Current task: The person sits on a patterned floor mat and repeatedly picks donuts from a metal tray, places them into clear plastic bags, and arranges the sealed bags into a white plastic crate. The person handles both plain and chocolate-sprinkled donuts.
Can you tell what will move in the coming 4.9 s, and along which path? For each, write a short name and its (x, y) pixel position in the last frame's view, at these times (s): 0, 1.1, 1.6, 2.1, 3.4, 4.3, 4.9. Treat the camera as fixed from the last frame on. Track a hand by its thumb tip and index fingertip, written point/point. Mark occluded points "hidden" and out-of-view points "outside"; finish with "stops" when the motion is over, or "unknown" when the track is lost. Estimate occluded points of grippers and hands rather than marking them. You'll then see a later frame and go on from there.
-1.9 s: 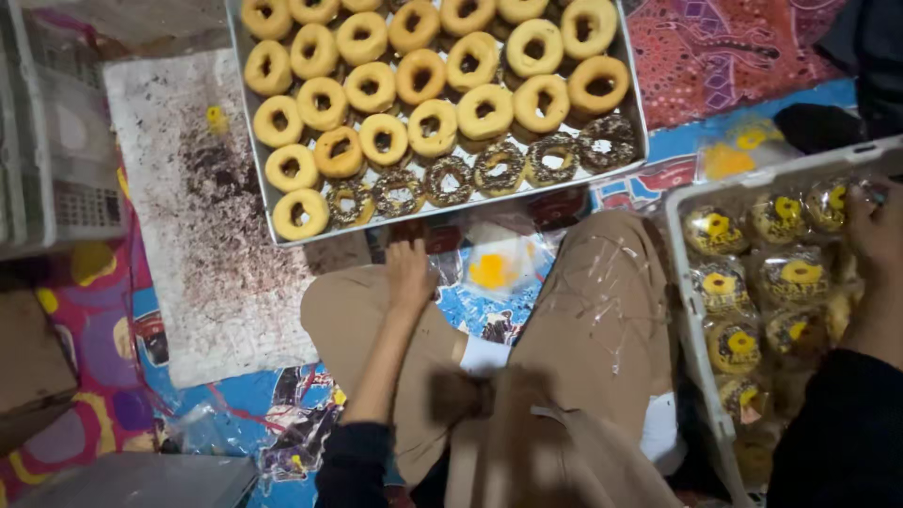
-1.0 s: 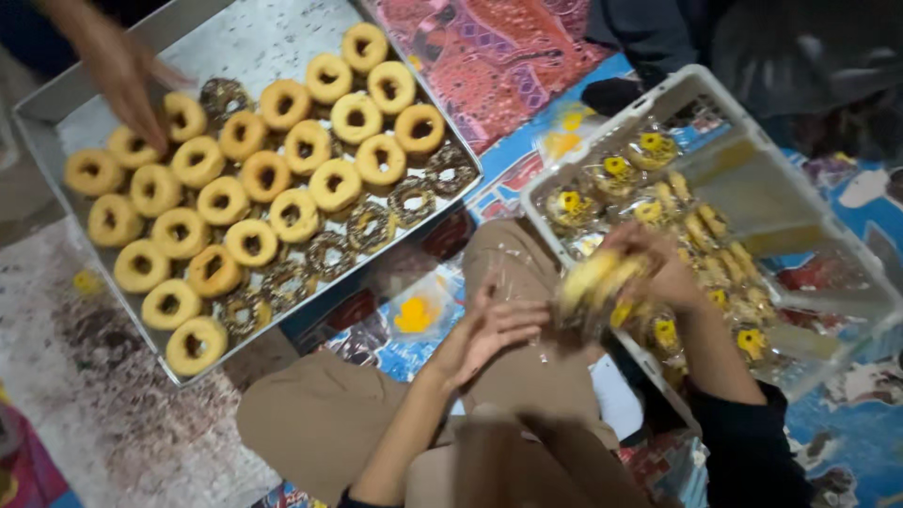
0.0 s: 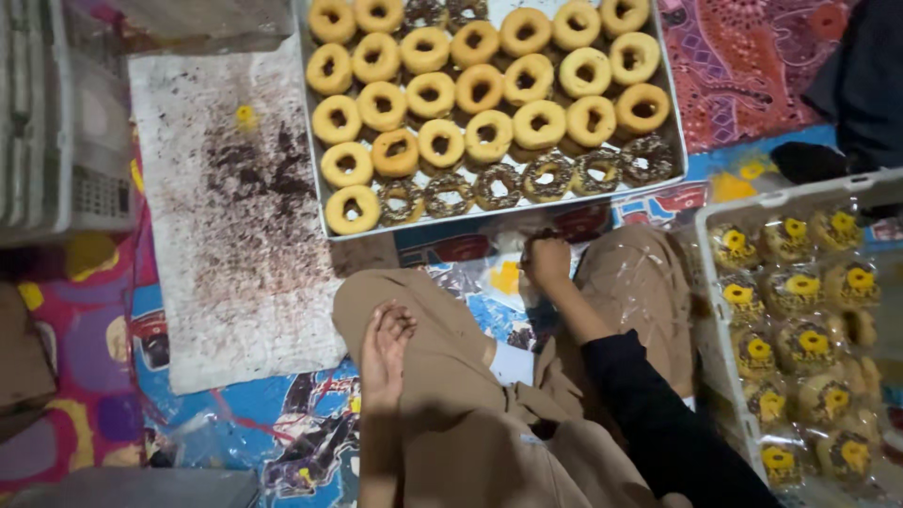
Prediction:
sprinkled ring donut: (351, 210) (344, 208) (434, 289) (479, 317) (416, 323) (429, 248) (429, 248)
clear bag with yellow logo: (508, 275) (266, 314) (413, 283) (466, 322) (415, 326) (428, 248) (428, 248)
clear bag with yellow logo: hidden hidden hidden hidden hidden (509, 253) (261, 284)
left hand: (379, 312)/(396, 303) (253, 320)/(264, 301) (383, 273)/(384, 235) (442, 283)/(439, 264) (391, 322)/(387, 323) (519, 250)/(512, 248) (232, 290)/(238, 278)
right hand: (519, 262)/(532, 255) (367, 217)/(343, 186) (451, 294)/(484, 222) (484, 310)/(463, 270) (461, 313)/(456, 324) (528, 268)/(520, 262) (345, 185)/(335, 162)

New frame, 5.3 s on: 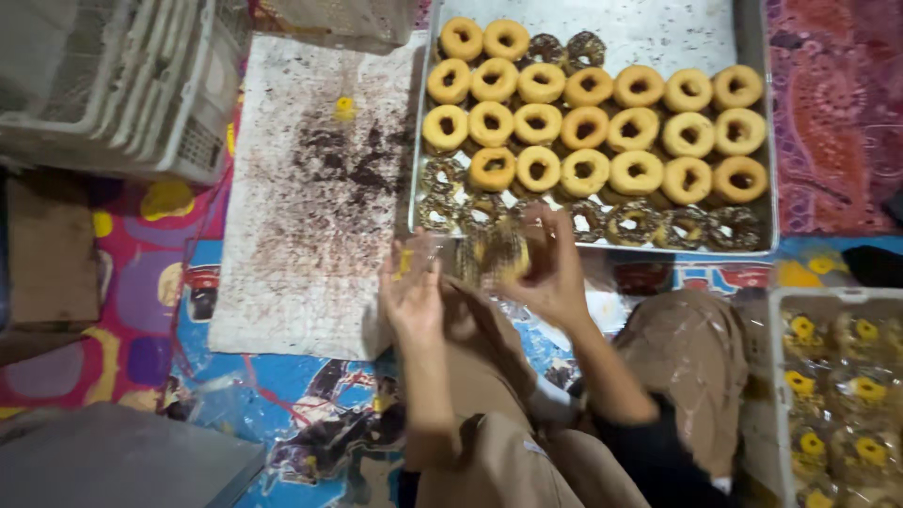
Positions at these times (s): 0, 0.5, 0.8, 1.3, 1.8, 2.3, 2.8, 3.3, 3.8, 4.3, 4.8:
sprinkled ring donut: (503, 279) (503, 279) (503, 279) (503, 279) (503, 279) (503, 279) (521, 287) outside hidden hidden hidden
sprinkled ring donut: (497, 254) (474, 279) (521, 292) (599, 328) (501, 345) (469, 344) (609, 353) outside hidden hidden hidden
clear bag with yellow logo: (504, 278) (504, 278) (504, 278) (504, 278) (504, 278) (504, 278) (523, 287) outside hidden hidden hidden
clear bag with yellow logo: (412, 261) (457, 269) (519, 293) (604, 325) (503, 337) (469, 347) (609, 353) outside hidden hidden hidden
clear bag with yellow logo: hidden hidden hidden hidden hidden hidden hidden hidden hidden (553, 318) (519, 292)
left hand: (390, 256)/(398, 245) (448, 267)/(457, 229) (498, 289)/(486, 263) (584, 363)/(585, 354) (490, 281)/(495, 288) (453, 345)/(429, 330) (520, 297)/(525, 269) (736, 374)/(744, 392) (469, 307)/(494, 310) (496, 327)/(501, 316) (489, 292)/(475, 267)
right hand: (479, 274)/(518, 204) (503, 298)/(526, 238) (545, 310)/(589, 270) (608, 364)/(602, 344) (591, 328)/(586, 292) (498, 369)/(501, 362) (602, 358)/(606, 334) (896, 496)/outside (895, 411)/outside (574, 313)/(575, 312) (529, 345)/(528, 288)

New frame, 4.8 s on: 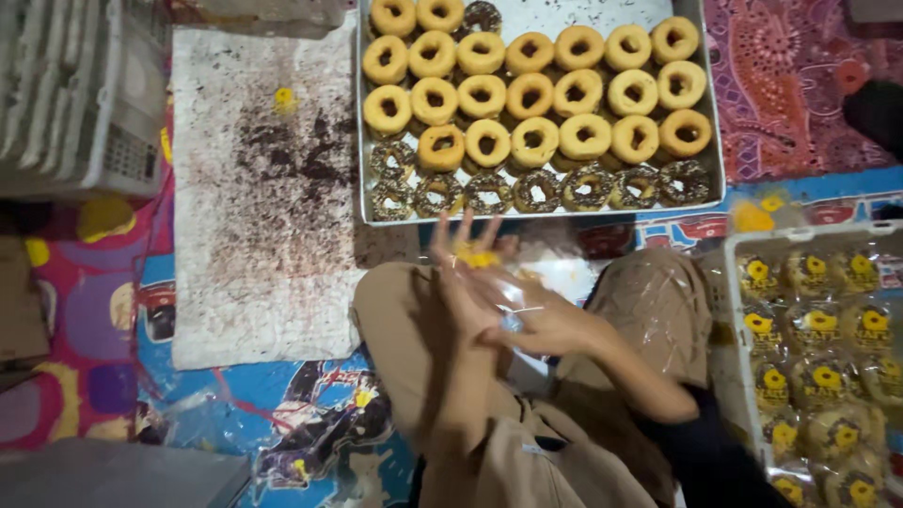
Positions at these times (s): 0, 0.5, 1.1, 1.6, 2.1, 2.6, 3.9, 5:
darker sprinkled ring donut: (442, 147) (440, 151) (454, 262) (552, 354) (549, 309) (449, 263) (452, 244) (452, 244)
sprinkled ring donut: (487, 143) (487, 143) (487, 143) (487, 143) (487, 143) (487, 143) (487, 143) (534, 293)
clear bag with yellow logo: (481, 265) (352, 266) (439, 255) (557, 350) (555, 312) (450, 263) (452, 244) (452, 244)
clear bag with yellow logo: hidden hidden hidden hidden hidden hidden (557, 273) (479, 244)
left hand: (449, 269)/(434, 245) (322, 269)/(336, 244) (439, 257)/(410, 213) (523, 308)/(513, 295) (528, 351)/(532, 333) (422, 272)/(417, 273) (554, 268)/(540, 251) (441, 240)/(470, 211)
right hand: (495, 317)/(488, 260) (445, 173)/(434, 131) (491, 282)/(508, 224) (562, 306)/(544, 267) (548, 340)/(542, 328) (467, 277)/(466, 272) (557, 283)/(553, 270) (528, 309)/(589, 243)

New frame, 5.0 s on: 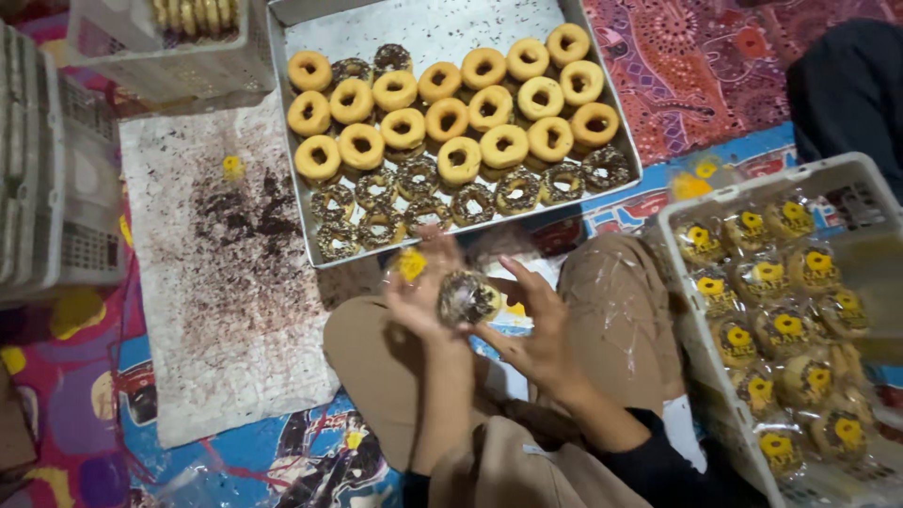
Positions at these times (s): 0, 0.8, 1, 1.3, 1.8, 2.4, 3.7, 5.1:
sprinkled ring donut: (467, 299) (468, 281) (442, 278) (486, 294) (476, 301) (412, 344) (406, 268) (406, 268)
sprinkled ring donut: (460, 158) (460, 158) (460, 158) (460, 158) (460, 158) (460, 158) (460, 158) (426, 262)
clear bag with yellow logo: (413, 265) (447, 268) (417, 266) (474, 292) (475, 298) (412, 336) (406, 268) (406, 268)
clear bag with yellow logo: hidden hidden hidden hidden hidden hidden (519, 293) (414, 260)
left hand: (387, 268)/(410, 236) (406, 271)/(423, 252) (426, 269)/(420, 241) (415, 284)/(404, 264) (478, 325)/(465, 323) (367, 291)/(371, 286) (506, 294)/(502, 286) (416, 259)/(395, 235)
right hand: (468, 316)/(505, 243) (479, 299)/(510, 236) (462, 305)/(475, 243) (475, 315)/(462, 271) (492, 333)/(488, 316) (481, 315)/(467, 270) (523, 318)/(516, 310) (454, 260)/(466, 214)

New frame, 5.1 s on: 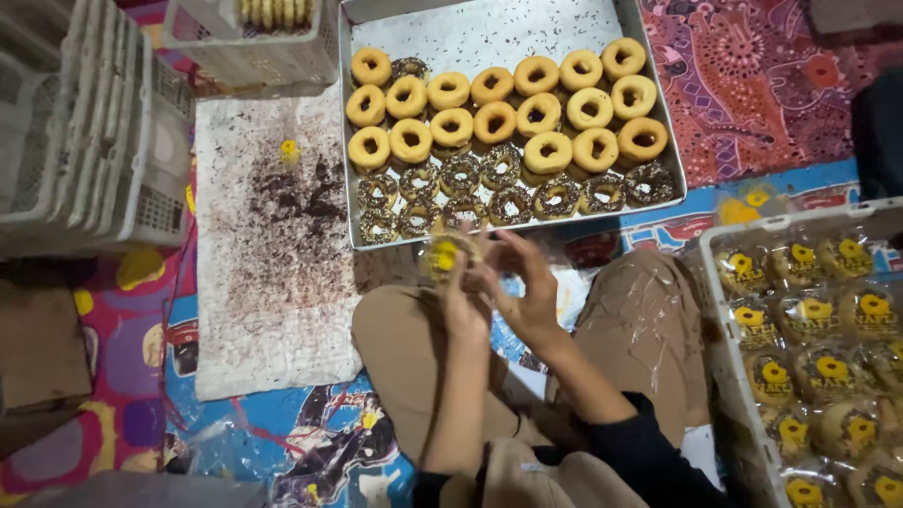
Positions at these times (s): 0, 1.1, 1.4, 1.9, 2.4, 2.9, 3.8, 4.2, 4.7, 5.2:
sprinkled ring donut: (460, 260) (482, 305) (463, 332) (429, 358) (437, 351) (439, 263) hidden hidden hidden (434, 266)
sprinkled ring donut: (547, 152) (547, 152) (547, 152) (547, 152) (547, 152) (547, 152) (542, 163) (487, 284) (491, 313) (506, 325)
clear bag with yellow logo: (449, 257) (482, 305) (464, 325) (429, 353) (437, 354) (439, 263) hidden hidden hidden (434, 266)
clear bag with yellow logo: hidden hidden hidden hidden hidden (539, 304) (406, 279) (461, 264) (489, 301) (511, 305)
left hand: (451, 257)/(433, 232) (490, 332)/(489, 320) (437, 276)/(438, 276) (409, 295)/(411, 297) (413, 358)/(410, 366) (444, 273)/(434, 275) (377, 276)/(398, 265) (425, 262)/(446, 237) (460, 278)/(452, 261) (501, 329)/(491, 316)
right hand: (488, 260)/(506, 216) (578, 272)/(585, 269) (546, 297)/(529, 261) (564, 314)/(558, 290) (473, 352)/(474, 361) (539, 290)/(540, 288) (543, 166)/(531, 140) (506, 305)/(551, 235) (495, 312)/(485, 264) (510, 344)/(506, 325)

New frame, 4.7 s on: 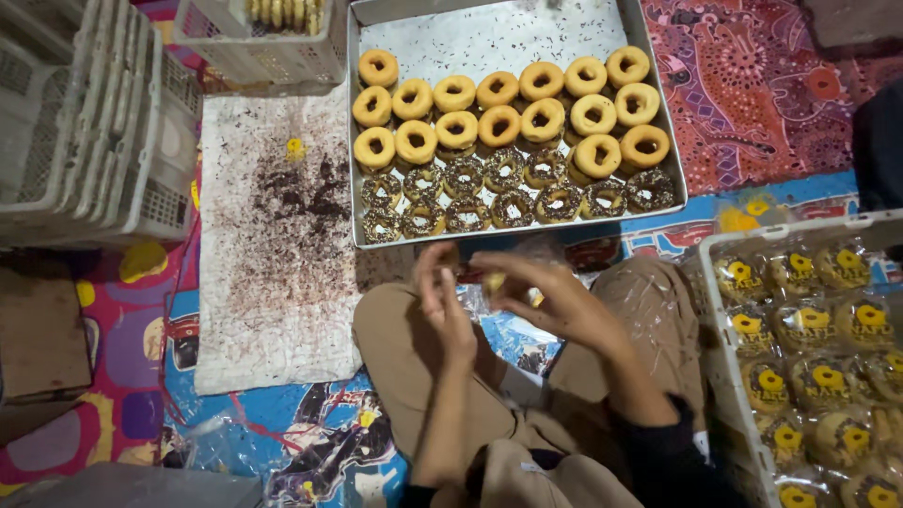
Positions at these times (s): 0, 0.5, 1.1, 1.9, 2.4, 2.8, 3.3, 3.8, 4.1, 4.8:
sprinkled ring donut: (501, 286) (518, 289) (506, 293) (422, 343) (551, 340) (639, 364) outside hidden hidden hidden
clear bag with yellow logo: (494, 286) (517, 287) (506, 295) (426, 347) (550, 342) (625, 365) outside hidden hidden hidden
bunch of bagged donuts: hidden hidden hidden hidden hidden (501, 259) (473, 268) (503, 280) (712, 404) outside
left hand: (465, 265)/(458, 249) (506, 309)/(498, 296) (496, 318)/(494, 306) (403, 353)/(400, 354) (454, 275)/(456, 264) (582, 340)/(591, 335) (481, 295)/(472, 274) (508, 306)/(506, 259) (679, 413)/(681, 367) (545, 279)/(569, 289)
right hand: (499, 298)/(491, 249) (515, 325)/(511, 306) (521, 327)/(511, 309) (464, 344)/(462, 338) (549, 349)/(553, 325) (632, 378)/(638, 348) outside outside (672, 424)/(718, 364) outside

